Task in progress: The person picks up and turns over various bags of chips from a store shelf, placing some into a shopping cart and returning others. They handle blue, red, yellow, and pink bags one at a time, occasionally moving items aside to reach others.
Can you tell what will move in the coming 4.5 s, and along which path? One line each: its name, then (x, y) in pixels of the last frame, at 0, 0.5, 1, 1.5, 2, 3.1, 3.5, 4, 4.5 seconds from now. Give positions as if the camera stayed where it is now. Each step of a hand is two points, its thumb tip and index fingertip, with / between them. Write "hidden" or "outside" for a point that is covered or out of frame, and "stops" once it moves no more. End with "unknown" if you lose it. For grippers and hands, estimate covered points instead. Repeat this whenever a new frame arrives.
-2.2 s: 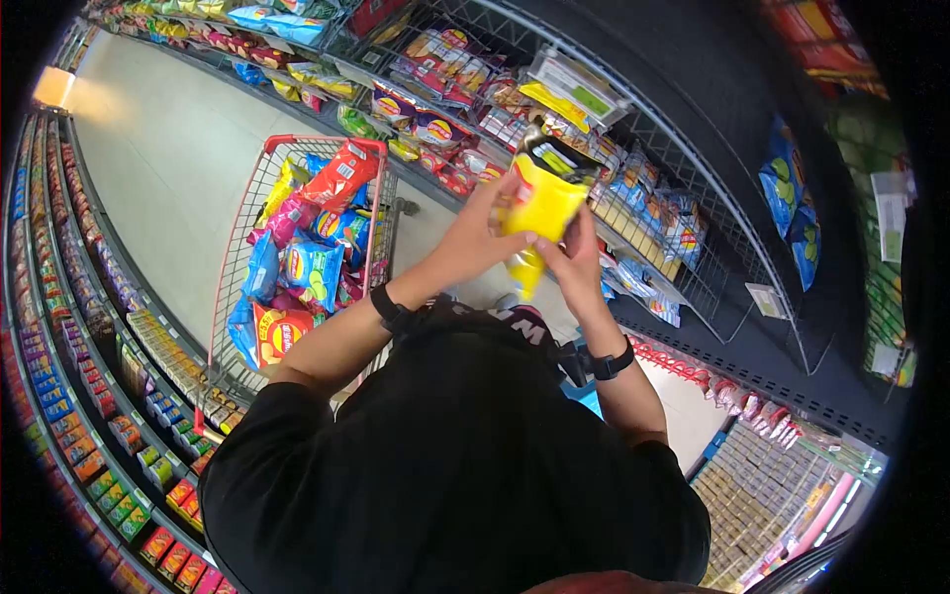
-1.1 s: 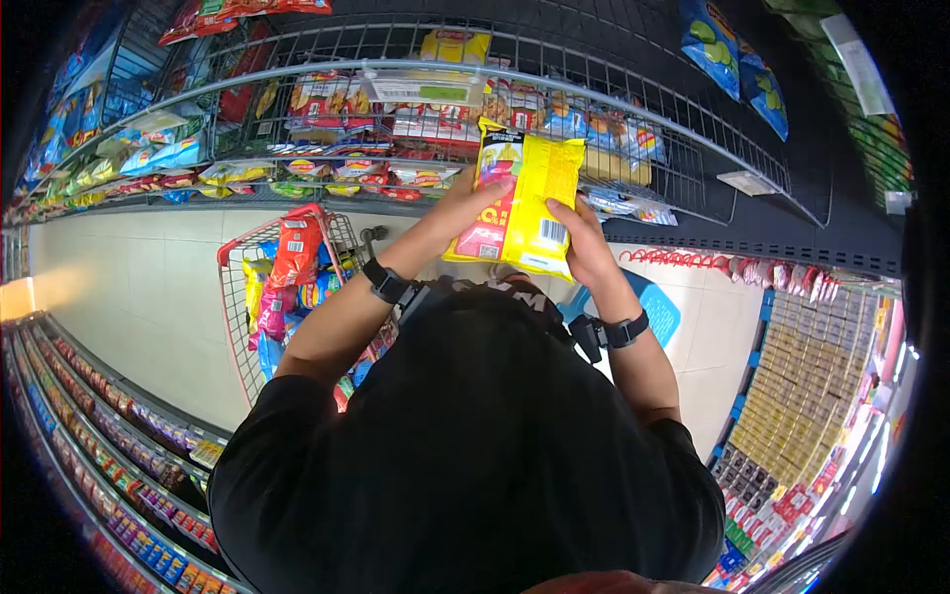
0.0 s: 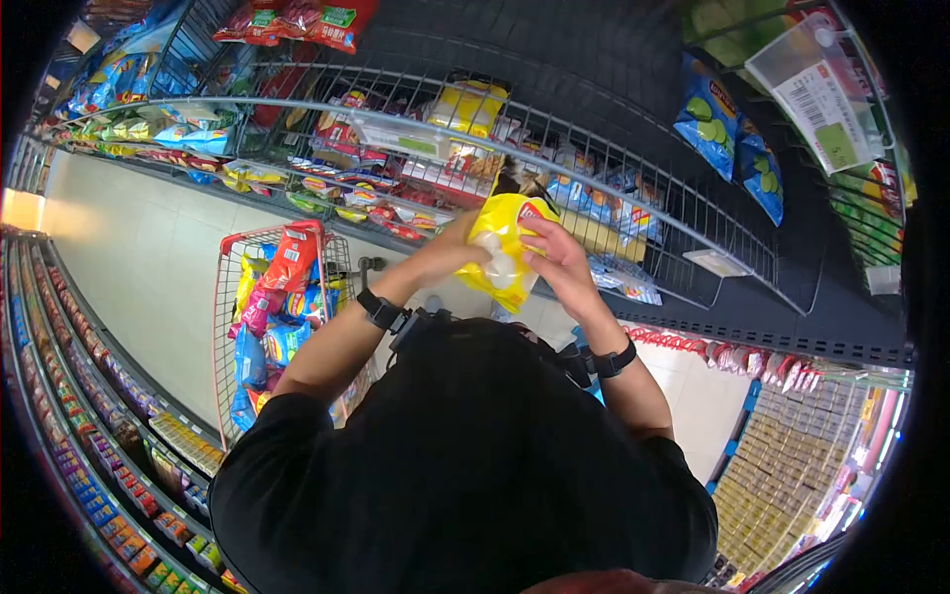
yellow chip bag: (508, 248) (536, 214) (532, 133) (535, 118) (525, 130) (531, 138) stops
left hand: (495, 258)/(494, 216) (524, 203)/(533, 207) (493, 209)/(490, 191) (371, 343)/(370, 329) (304, 363)/(301, 370) (253, 319)/(240, 321) (230, 322)/(220, 326) (229, 337)/(226, 333) (231, 330)/(232, 328)
right hand: (524, 258)/(529, 219) (574, 226)/(561, 221) (552, 155)/(551, 143) (546, 139)/(542, 133) (484, 166)/(481, 155) (420, 253)/(417, 248) (449, 264)/(447, 259) (437, 266)/(435, 261) (430, 271)/(427, 268)

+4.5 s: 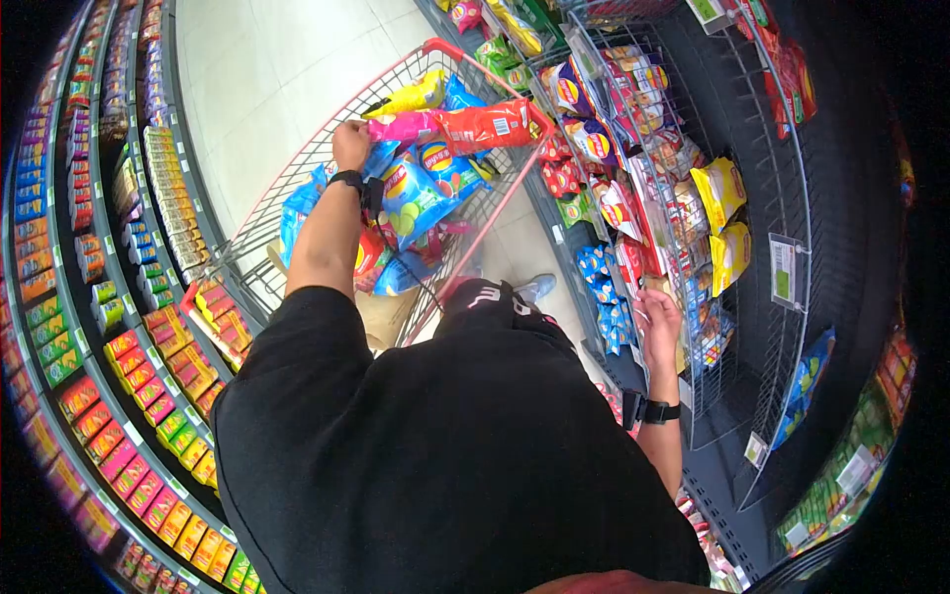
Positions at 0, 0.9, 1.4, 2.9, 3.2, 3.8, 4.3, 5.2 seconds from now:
pink chip bag: (405, 128) (638, 353) (673, 411) (691, 394) (683, 386) (725, 379) (733, 378) (733, 378)
left hand: (364, 127)/(364, 125) (688, 405)/(703, 403) (707, 451)/(725, 443) (687, 455)/(702, 431) (693, 444)/(699, 426) (738, 425)/(736, 415) (709, 401)/(709, 389) (580, 380)/(587, 369)
right hand: (650, 300)/(647, 293) (649, 408)/(681, 364) (685, 452)/(693, 434) (681, 470)/(703, 454) (685, 452)/(698, 442) (730, 428)/(728, 423) (706, 420)/(708, 417) (703, 415)/(700, 417)

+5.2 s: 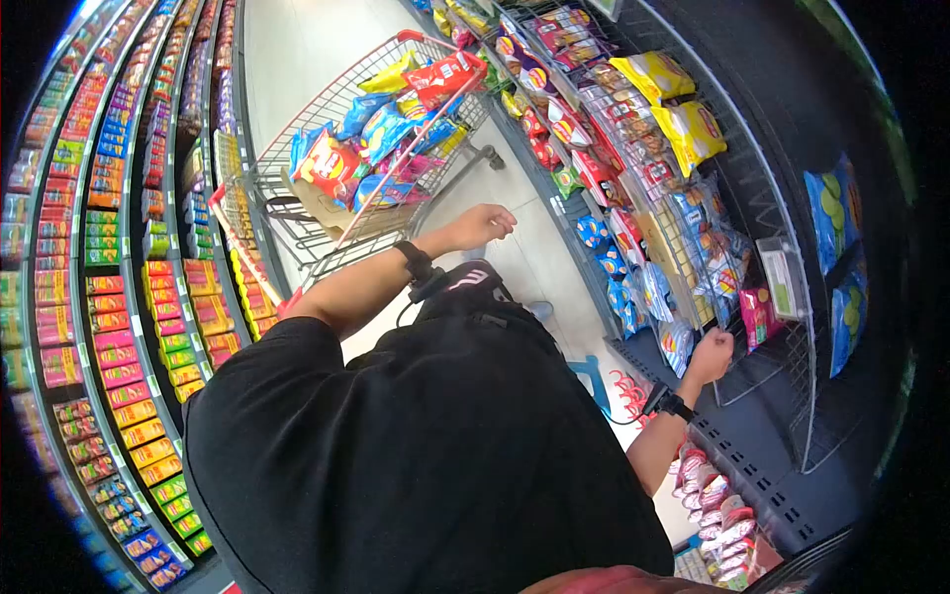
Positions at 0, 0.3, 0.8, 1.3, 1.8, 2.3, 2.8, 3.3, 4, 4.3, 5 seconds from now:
blue lime chip bag: (386, 131) (386, 131) (386, 131) (385, 126) (392, 110) (475, 198) (565, 271) (637, 319) (626, 327) (616, 314) (634, 288)
left hand: (502, 232)/(513, 225) (446, 188)/(456, 180) (377, 159)/(364, 157) (378, 153)/(376, 159) (356, 123)/(355, 122) (399, 201)/(403, 196) (541, 272)/(568, 236) (595, 333)/(628, 295) (620, 338)/(642, 300) (626, 312)/(629, 294) (628, 316)/(641, 274)
right hand: (718, 330)/(716, 338) (719, 330)/(719, 335) (616, 242)/(622, 235) (535, 212)/(536, 203) (455, 179)/(456, 181) (495, 209)/(489, 207) (550, 304)/(597, 280) (623, 345)/(651, 333) (648, 354)/(656, 334) (640, 346)/(632, 322) (620, 343)/(655, 317)

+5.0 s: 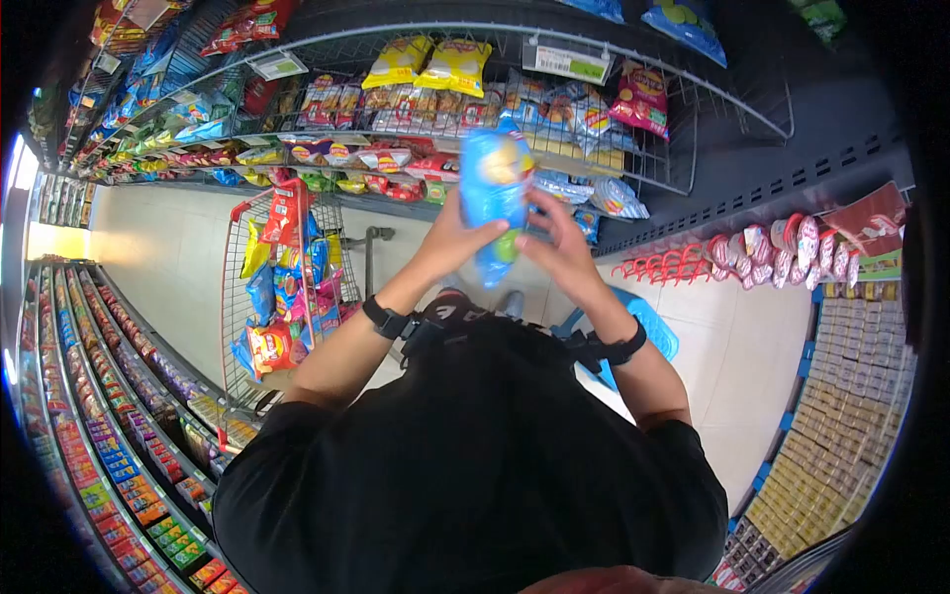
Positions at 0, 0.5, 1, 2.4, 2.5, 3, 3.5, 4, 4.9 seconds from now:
blue lime chip bag: (496, 200) (485, 153) outside outside outside outside outside outside outside
blue lime chip bag: (597, 7) (597, 7) (597, 7) outside outside outside outside outside outside
left hand: (503, 220)/(485, 186) (440, 159)/(446, 136) outside outside outside outside outside (443, 10)/outside (312, 272)/(317, 259)
right hand: (517, 243)/(529, 198) (511, 204)/(524, 141) outside outside outside outside outside (489, 75)/(442, 44) (84, 325)/(95, 324)

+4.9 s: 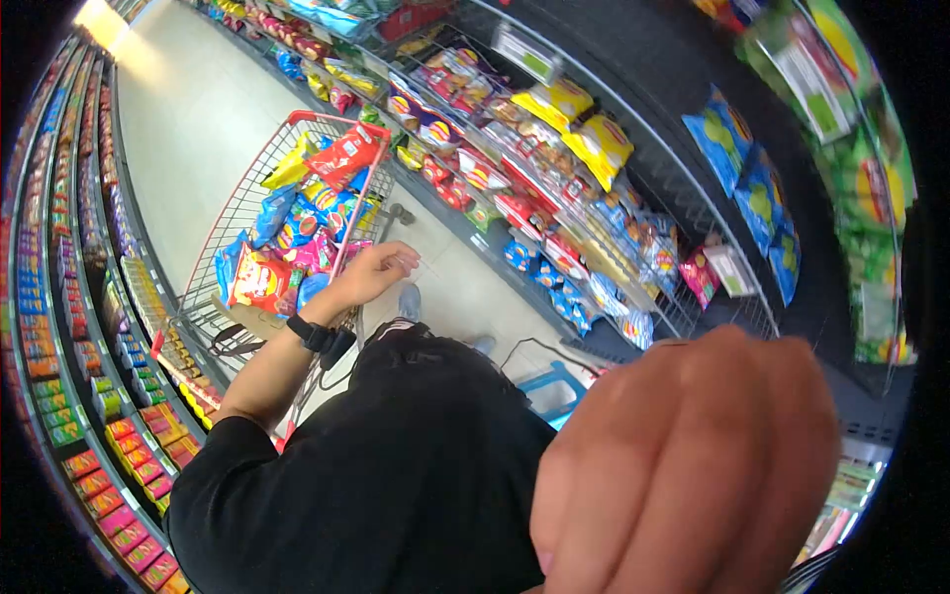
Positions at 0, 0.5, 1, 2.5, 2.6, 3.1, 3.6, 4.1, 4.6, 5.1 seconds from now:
red chip bag: (346, 154) (346, 154) (355, 159) (299, 160) (301, 179) (387, 166) (424, 170) (377, 140) (413, 165) (446, 176)
left hand: (405, 271)/(415, 261) (321, 182)/(321, 171) (327, 171)/(318, 160) (250, 148)/(246, 142) (249, 147)/(246, 142) (308, 145)/(315, 117) (368, 167)/(365, 129) (358, 153)/(351, 121) (377, 139)/(398, 142) (413, 156)/(429, 147)
right hand: (700, 560)/(679, 550) (85, 228)/(107, 216) (99, 73)/(125, 72) (364, 136)/(363, 121) (347, 123)/(350, 109) (376, 159)/(390, 147) (411, 176)/(431, 158) (379, 183)/(403, 133) (423, 152)/(426, 153) (465, 171)/(467, 162)

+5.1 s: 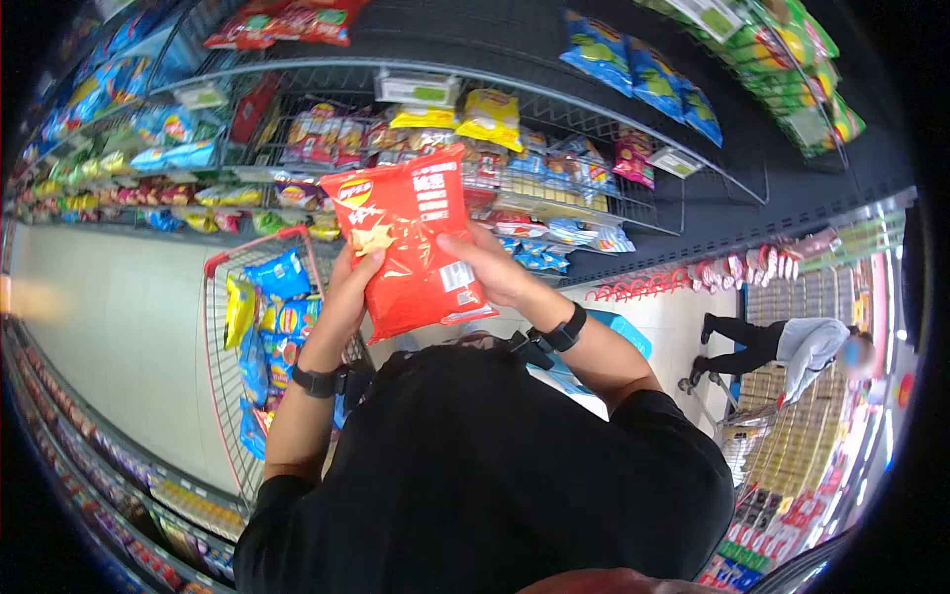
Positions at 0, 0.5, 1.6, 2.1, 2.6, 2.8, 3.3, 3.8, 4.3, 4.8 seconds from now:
red chip bag: (411, 244) (384, 214) (356, 182) (140, 56) (163, 80) (166, 89) (166, 89) (166, 89) hidden hidden
blue meat-flavor chip bag: (294, 318) (294, 318) (294, 318) (294, 318) (294, 318) (294, 318) (294, 318) (294, 318) (301, 312) (341, 302)
left hand: (378, 250)/(379, 229) (399, 252)/(367, 214) (336, 203)/(310, 184) (132, 44)/(123, 17) (138, 76)/(132, 65) (155, 150)/(148, 135) (306, 325)/(309, 337) (318, 333)/(313, 332) (293, 325)/(297, 334) (327, 327)/(326, 329)
right hand: (441, 236)/(427, 223) (427, 276)/(422, 214) (414, 175)/(395, 156) (203, 55)/(203, 4) (221, 73)/(230, 27) (230, 94)/(223, 48) (286, 195)/(275, 194) (394, 265)/(386, 262) (425, 283)/(419, 278) (462, 273)/(446, 282)

